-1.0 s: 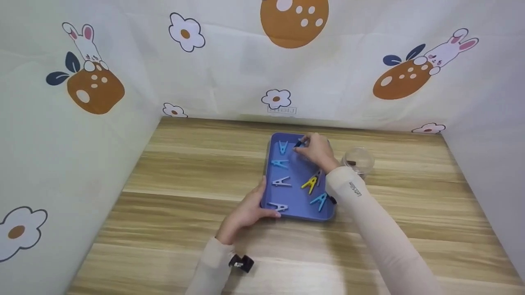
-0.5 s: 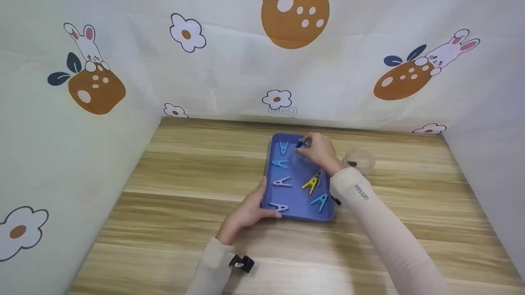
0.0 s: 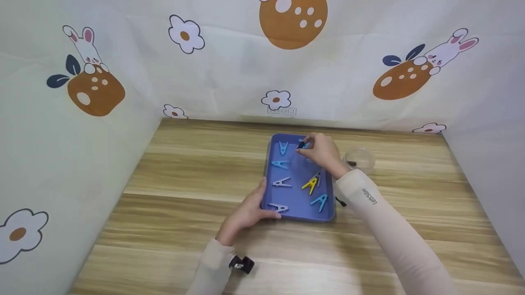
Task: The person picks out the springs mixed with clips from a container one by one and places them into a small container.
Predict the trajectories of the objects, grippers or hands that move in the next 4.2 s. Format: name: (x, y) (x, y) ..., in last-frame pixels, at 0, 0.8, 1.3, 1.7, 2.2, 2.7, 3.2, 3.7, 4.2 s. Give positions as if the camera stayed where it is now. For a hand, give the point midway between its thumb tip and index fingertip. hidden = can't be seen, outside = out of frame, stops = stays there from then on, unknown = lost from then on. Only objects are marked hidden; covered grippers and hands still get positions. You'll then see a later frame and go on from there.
small black spring: (301, 145) (312, 145) (321, 146) (329, 148) (342, 151) (352, 152) (359, 154) (362, 159) (361, 161)
right hand: (298, 150) (309, 149) (318, 151) (327, 153) (339, 155) (348, 157) (355, 159) (360, 164) (358, 165)

